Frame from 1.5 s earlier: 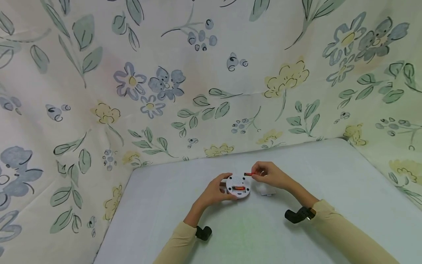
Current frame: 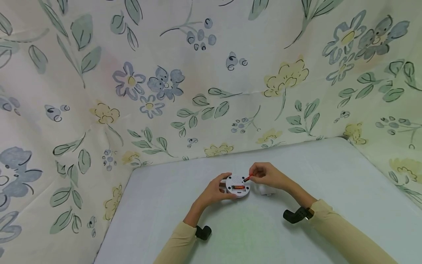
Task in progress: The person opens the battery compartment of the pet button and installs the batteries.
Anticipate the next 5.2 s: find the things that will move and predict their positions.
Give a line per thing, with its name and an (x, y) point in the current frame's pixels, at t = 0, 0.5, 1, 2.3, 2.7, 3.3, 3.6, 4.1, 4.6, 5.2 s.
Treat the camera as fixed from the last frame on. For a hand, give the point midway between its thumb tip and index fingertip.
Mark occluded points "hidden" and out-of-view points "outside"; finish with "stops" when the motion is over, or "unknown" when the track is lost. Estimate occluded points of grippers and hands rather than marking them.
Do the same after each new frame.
orange and black battery: (249, 178) (248, 178) (247, 177) (246, 175) (241, 178) (236, 184) stops
right hand: (250, 179) (249, 179) (249, 178) (245, 174) (240, 178) (234, 184) (234, 187) (233, 190) (235, 194) (234, 195)

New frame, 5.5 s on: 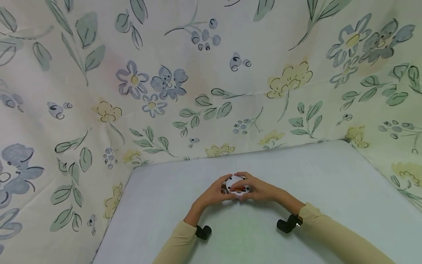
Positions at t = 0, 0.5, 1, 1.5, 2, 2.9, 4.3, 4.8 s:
white battery compartment cover: (268, 193) (268, 193) (268, 193) (268, 193) (269, 191) (270, 191) (241, 188) (240, 188)
right hand: (235, 196) (236, 197) (240, 189) (261, 183) (268, 192) (269, 194) (240, 191) (239, 192)

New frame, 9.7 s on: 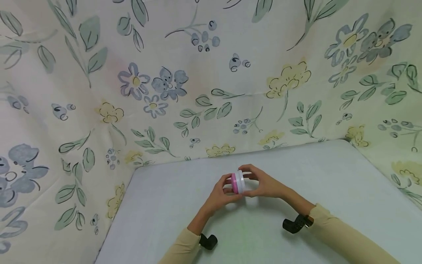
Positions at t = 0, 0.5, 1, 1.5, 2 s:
pink and white pet button: (238, 183) (240, 183) (241, 187) (243, 191) (243, 194)
right hand: (241, 182) (244, 184) (244, 188) (246, 191) (246, 194)

